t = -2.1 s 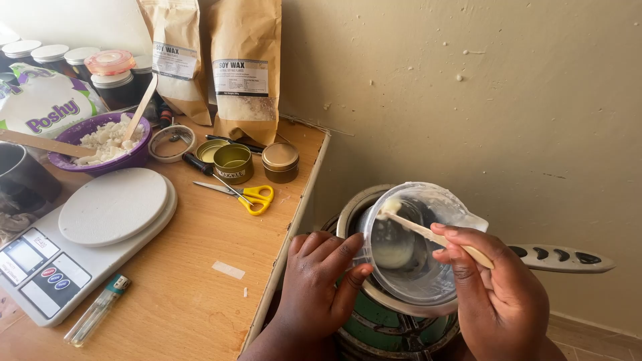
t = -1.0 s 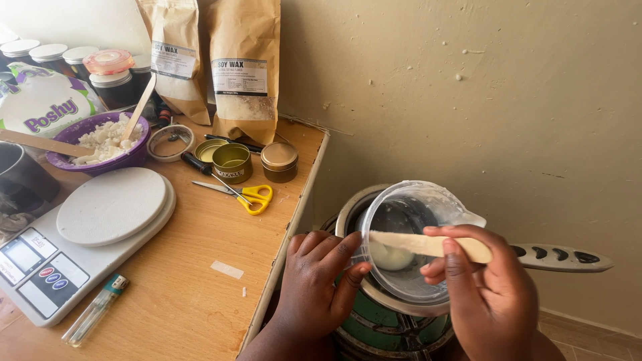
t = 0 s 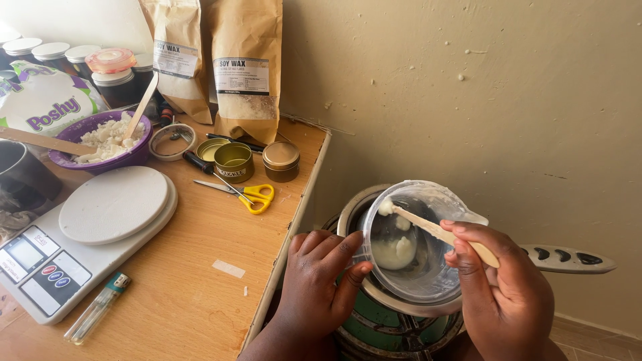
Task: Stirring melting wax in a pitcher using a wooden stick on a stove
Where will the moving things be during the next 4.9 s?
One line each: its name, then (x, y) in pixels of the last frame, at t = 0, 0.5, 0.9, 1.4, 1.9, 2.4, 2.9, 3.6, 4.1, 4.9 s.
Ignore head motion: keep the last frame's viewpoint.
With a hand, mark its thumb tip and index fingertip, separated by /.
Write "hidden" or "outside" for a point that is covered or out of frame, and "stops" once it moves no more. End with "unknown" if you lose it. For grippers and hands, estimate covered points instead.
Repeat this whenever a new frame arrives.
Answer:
wooden stirring stick: (445, 236) (454, 257) (446, 238) (434, 246) (441, 256) (440, 243) (430, 240) (441, 233) (436, 257) (440, 247)
right hand: (463, 248)/(458, 234) (467, 251)/(457, 243) (457, 249)/(450, 234) (459, 250)/(449, 238) (465, 245)/(451, 241) (461, 250)/(446, 244) (452, 249)/(442, 237) (461, 249)/(451, 241) (462, 257)/(449, 246) (470, 248)/(458, 239)

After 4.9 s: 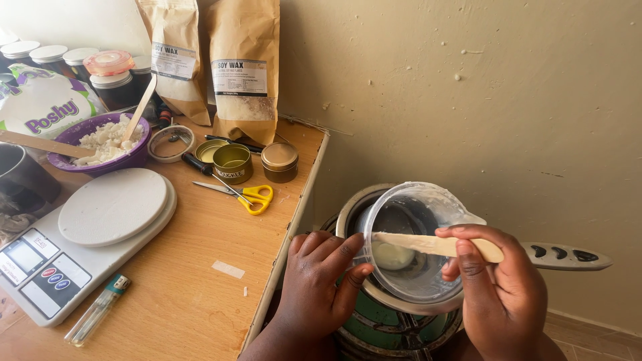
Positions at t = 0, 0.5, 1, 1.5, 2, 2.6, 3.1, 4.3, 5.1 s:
wooden stirring stick: (438, 246) (453, 249) (443, 233) (442, 252) (440, 234) (434, 259) (444, 243) (421, 259) (427, 243)
right hand: (468, 246)/(456, 237) (471, 243)/(461, 239) (464, 248)/(449, 238) (469, 246)/(457, 244) (461, 247)/(448, 238) (457, 258)/(443, 254) (471, 247)/(462, 238) (437, 263)/(427, 251) (448, 246)/(438, 237)

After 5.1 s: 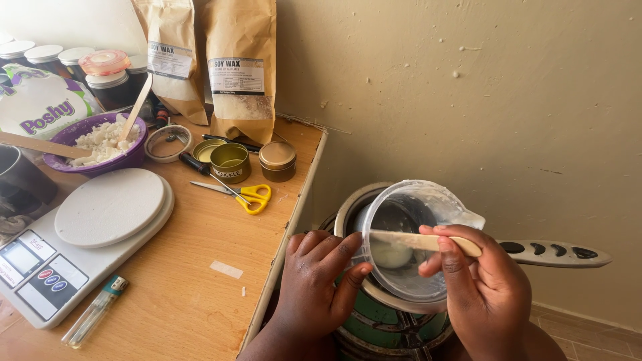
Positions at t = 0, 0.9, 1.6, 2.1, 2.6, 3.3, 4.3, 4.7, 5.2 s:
wooden stirring stick: (425, 242) (445, 251) (442, 235) (439, 253) (447, 235) (443, 246) (429, 238) (447, 250) (440, 238)
right hand: (446, 245)/(436, 235) (467, 247)/(457, 239) (466, 254)/(456, 249) (462, 246)/(450, 241) (467, 245)/(459, 235) (469, 245)/(457, 239) (450, 254)/(438, 244) (485, 243)/(474, 238) (468, 244)/(458, 233)

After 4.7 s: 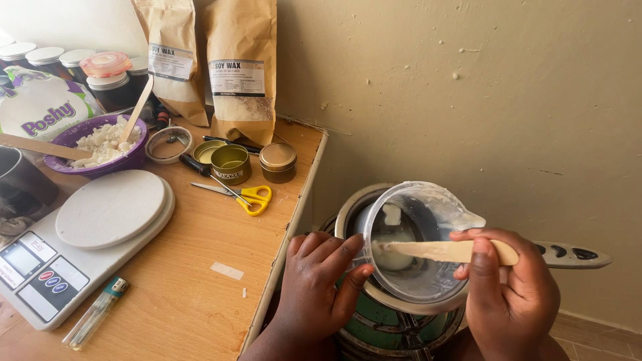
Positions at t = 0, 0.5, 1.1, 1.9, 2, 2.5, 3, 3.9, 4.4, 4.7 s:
wooden stirring stick: (447, 251) (440, 239) (436, 238) (434, 236) (435, 235) (441, 234) (454, 232) (445, 240) (438, 241) (438, 241)
right hand: (484, 244)/(474, 239) (468, 245)/(458, 234) (460, 240)/(448, 233) (456, 239)/(442, 231) (458, 239)/(443, 229) (465, 233)/(453, 225) (488, 227)/(482, 223) (472, 234)/(459, 229) (464, 236)/(449, 230) (463, 237)/(445, 232)

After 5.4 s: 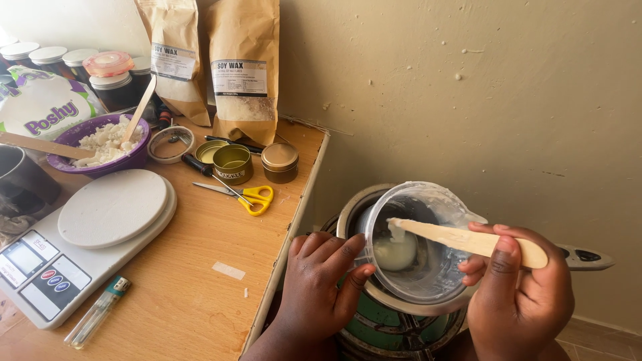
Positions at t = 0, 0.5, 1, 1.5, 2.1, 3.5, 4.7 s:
wooden stirring stick: (468, 241) (461, 244) (455, 244) (447, 241) (444, 238) (435, 258) (430, 258)
right hand: (512, 239)/(503, 234) (497, 239)/(489, 234) (486, 237)/(473, 233) (475, 235)/(460, 230) (470, 236)/(458, 227) (441, 256)/(439, 256) (443, 253)/(436, 246)

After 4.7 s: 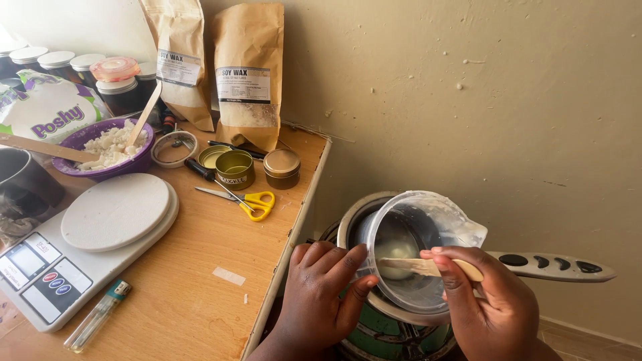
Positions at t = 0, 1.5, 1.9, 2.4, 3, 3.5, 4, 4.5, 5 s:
wooden stirring stick: (431, 268) (425, 265) (464, 267) (435, 270) (441, 263) (453, 273) (437, 281) (442, 280) (449, 277)
left hand: (373, 277)/(368, 253) (370, 275)/(362, 250) (373, 289)/(363, 262) (382, 290)/(368, 253) stops
right hand: (444, 263)/(437, 256) (436, 258)/(431, 244) (483, 261)/(485, 244) (449, 262)/(451, 245) (451, 261)/(449, 252) (464, 260)/(455, 255) (452, 277)/(446, 264) (449, 270)/(441, 258) (466, 278)/(456, 263)

